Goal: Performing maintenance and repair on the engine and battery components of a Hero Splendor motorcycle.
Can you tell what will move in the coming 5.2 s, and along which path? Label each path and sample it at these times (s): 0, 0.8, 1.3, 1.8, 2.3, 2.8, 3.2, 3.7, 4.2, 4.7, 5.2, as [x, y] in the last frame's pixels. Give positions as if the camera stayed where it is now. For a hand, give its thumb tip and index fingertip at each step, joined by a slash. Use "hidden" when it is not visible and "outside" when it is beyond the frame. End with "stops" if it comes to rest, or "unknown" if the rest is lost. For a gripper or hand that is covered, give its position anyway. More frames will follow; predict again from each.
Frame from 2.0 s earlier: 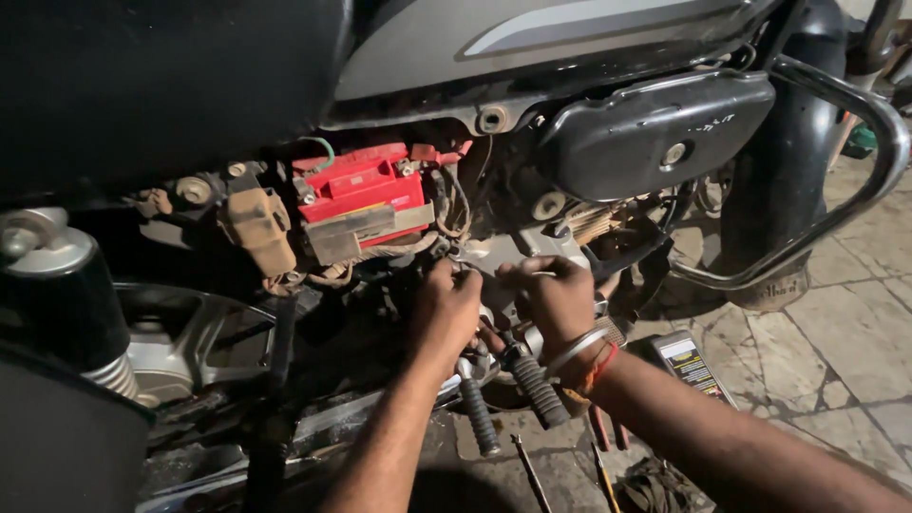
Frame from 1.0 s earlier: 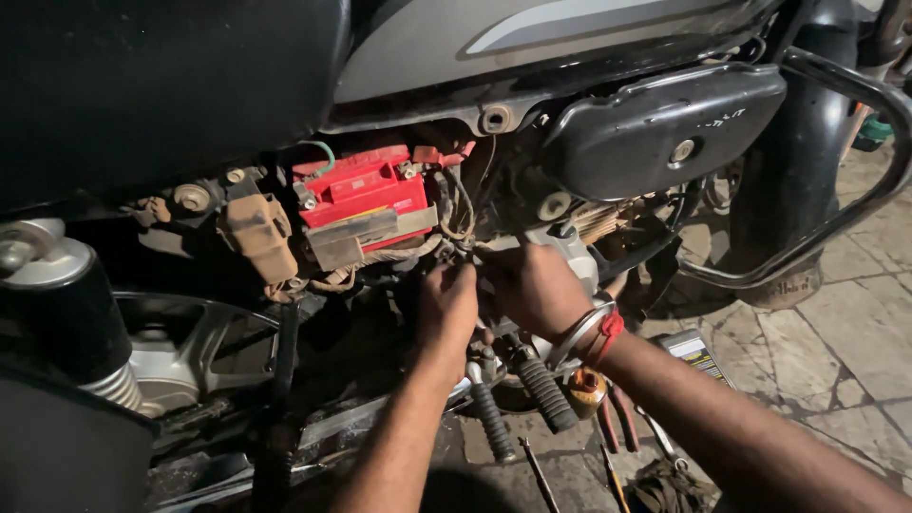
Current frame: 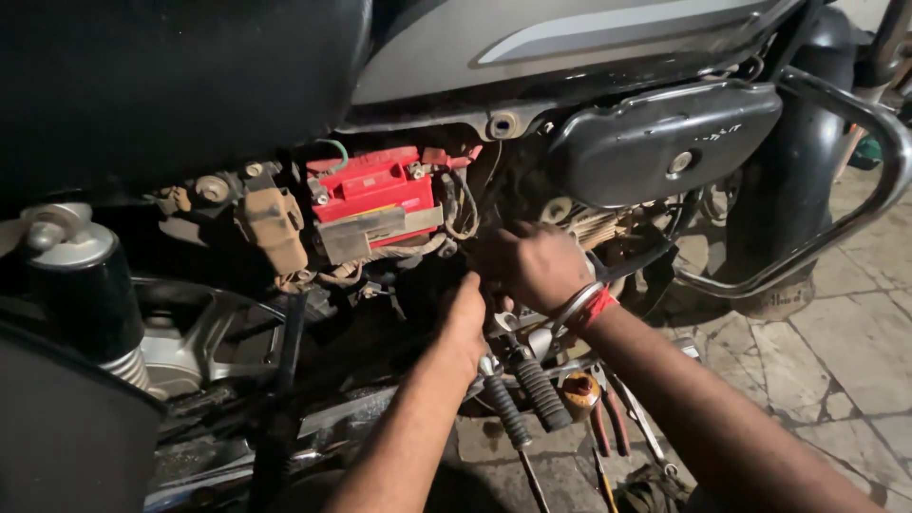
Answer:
silver open-end spanners: hidden hidden [459, 278] [486, 269] [485, 263] [430, 272] [440, 275] [429, 274] stops
left hand: [476, 270]/[497, 274] [487, 276]/[502, 290] [467, 279]/[481, 305] [493, 287]/[505, 290] [487, 248]/[492, 268] [466, 255]/[447, 274] [461, 282]/[457, 280] [460, 272]/[456, 259] [463, 277]/[460, 279] [466, 277]/[463, 273] [455, 281]/[447, 280]
right hand: [502, 274]/[496, 236] [513, 280]/[497, 234] [525, 262]/[503, 231] [534, 268]/[526, 237] [477, 277]/[496, 237] [479, 247]/[484, 233] [471, 242]/[482, 231] [488, 249]/[488, 228] [479, 245]/[481, 229] [472, 242]/[478, 232] [472, 240]/[480, 226]

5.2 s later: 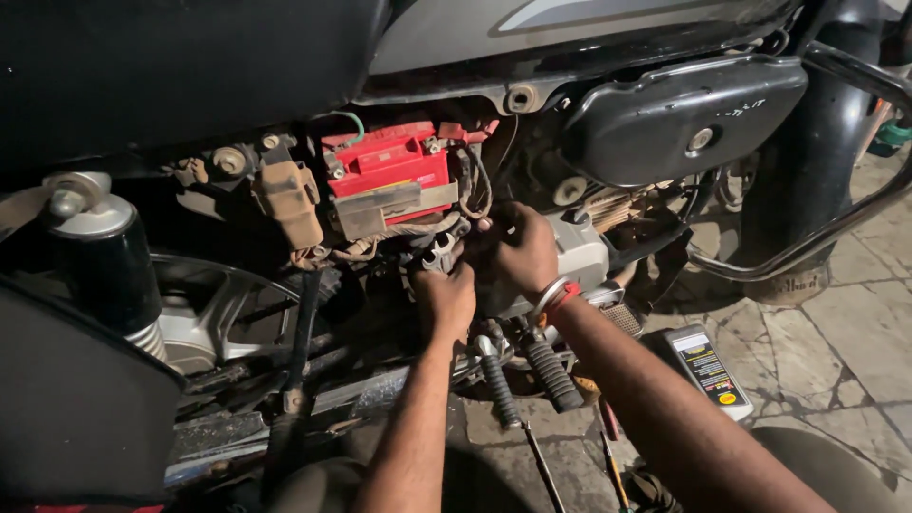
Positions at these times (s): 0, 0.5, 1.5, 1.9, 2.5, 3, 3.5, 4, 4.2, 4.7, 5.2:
left hand: [464, 267]/[456, 266] [466, 262]/[467, 247] [461, 265]/[460, 259] [467, 252]/[465, 238] [467, 253]/[465, 247] stops

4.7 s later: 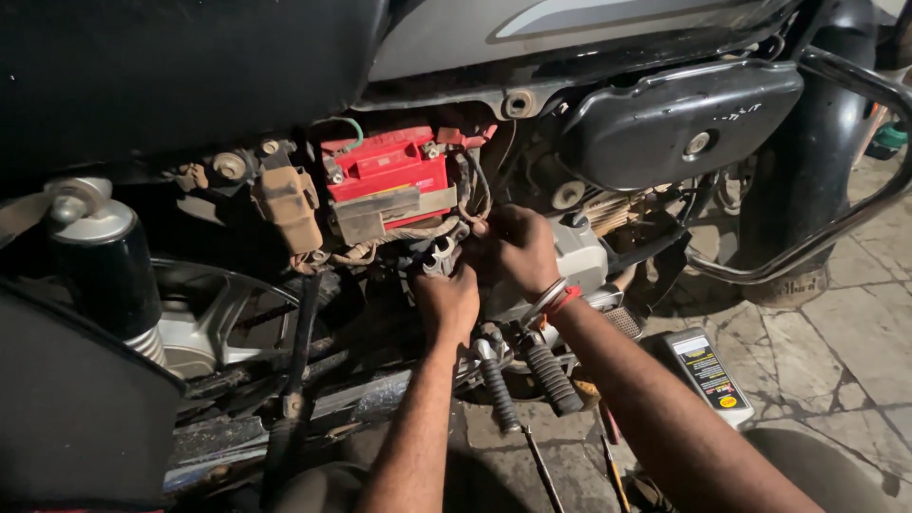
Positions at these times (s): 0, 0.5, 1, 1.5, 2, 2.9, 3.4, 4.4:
silver open-end spanners: [440, 258] [443, 260] [442, 260] [443, 260] [443, 259] [443, 258] [420, 291] [421, 293]
left hand: [467, 259]/[467, 248] [468, 261]/[467, 250] [467, 259]/[464, 245] [469, 256]/[465, 248] [468, 260]/[468, 245] [471, 256]/[468, 249] [454, 282]/[454, 291] [452, 283]/[467, 297]
right hand: [477, 227]/[485, 221] [482, 227]/[487, 218] [481, 227]/[485, 222] [490, 229]/[495, 217] [482, 226]/[490, 218] [491, 221]/[493, 219] [497, 204]/[494, 206] [496, 224]/[505, 213]

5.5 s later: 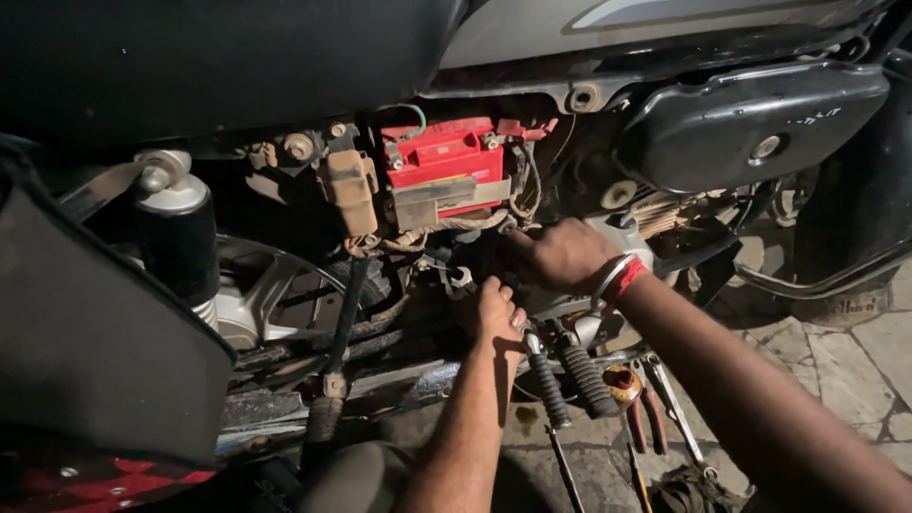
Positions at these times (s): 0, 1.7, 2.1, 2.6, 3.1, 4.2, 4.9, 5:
silver open-end spanners: [460, 282] [517, 476] [546, 481] stops
kick-start lever with ribbed rubber grip: [546, 380] [546, 380] [546, 380] [611, 241] [511, 382] [532, 377] stops
left hand: [492, 278]/[503, 288] outside [544, 335]/[529, 333] [524, 236]/[510, 223] [522, 234]/[512, 252] [501, 263]/[498, 245] [495, 271]/[498, 259] [497, 267]/[498, 251]
right hand: [528, 259]/[511, 231] [678, 338]/[682, 309] [670, 456]/[665, 441] [650, 326]/[614, 247] [566, 372]/[565, 361] [539, 237]/[544, 203] [526, 226]/[538, 204] [525, 226]/[542, 206]

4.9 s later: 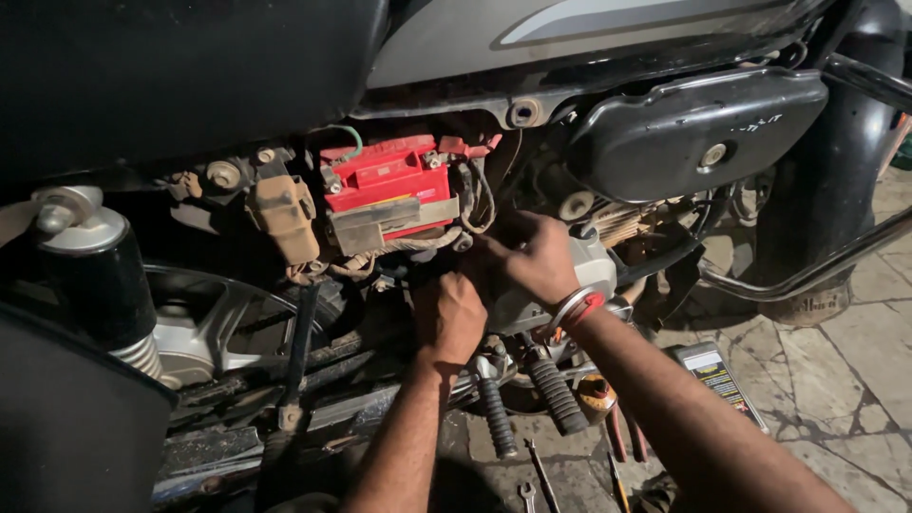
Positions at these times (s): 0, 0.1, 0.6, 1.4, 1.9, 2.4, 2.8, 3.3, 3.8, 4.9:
left hand: [465, 289]/[467, 277] [466, 286]/[466, 268] [470, 282]/[467, 258] [472, 280]/[469, 257] [474, 278]/[470, 256] [472, 279]/[469, 256] [470, 283]/[467, 262] [470, 284]/[469, 254] [468, 285]/[468, 254] [468, 281]/[466, 263]

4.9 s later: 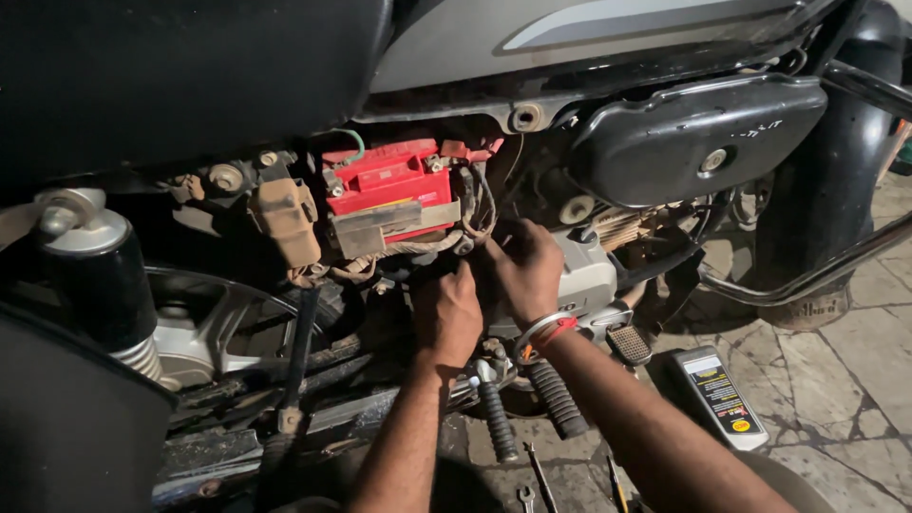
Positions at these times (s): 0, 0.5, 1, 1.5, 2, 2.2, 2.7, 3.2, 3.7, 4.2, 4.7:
left hand: [465, 286]/[463, 268] [464, 287]/[463, 261] [467, 283]/[464, 262] [467, 285]/[464, 259] [467, 278]/[460, 273] [452, 289]/[455, 303] [456, 302]/[466, 305] [461, 302]/[483, 300] [464, 299]/[467, 302] [459, 298]/[472, 297] [464, 294]/[475, 311]
right hand: [485, 241]/[504, 225] [492, 243]/[504, 225] [493, 246]/[501, 228] [488, 251]/[500, 232] [518, 221]/[525, 224] [511, 219]/[513, 218] [504, 214]/[512, 202] [515, 220]/[524, 206] [522, 230]/[531, 210] [503, 237]/[522, 214] [489, 233]/[505, 222]

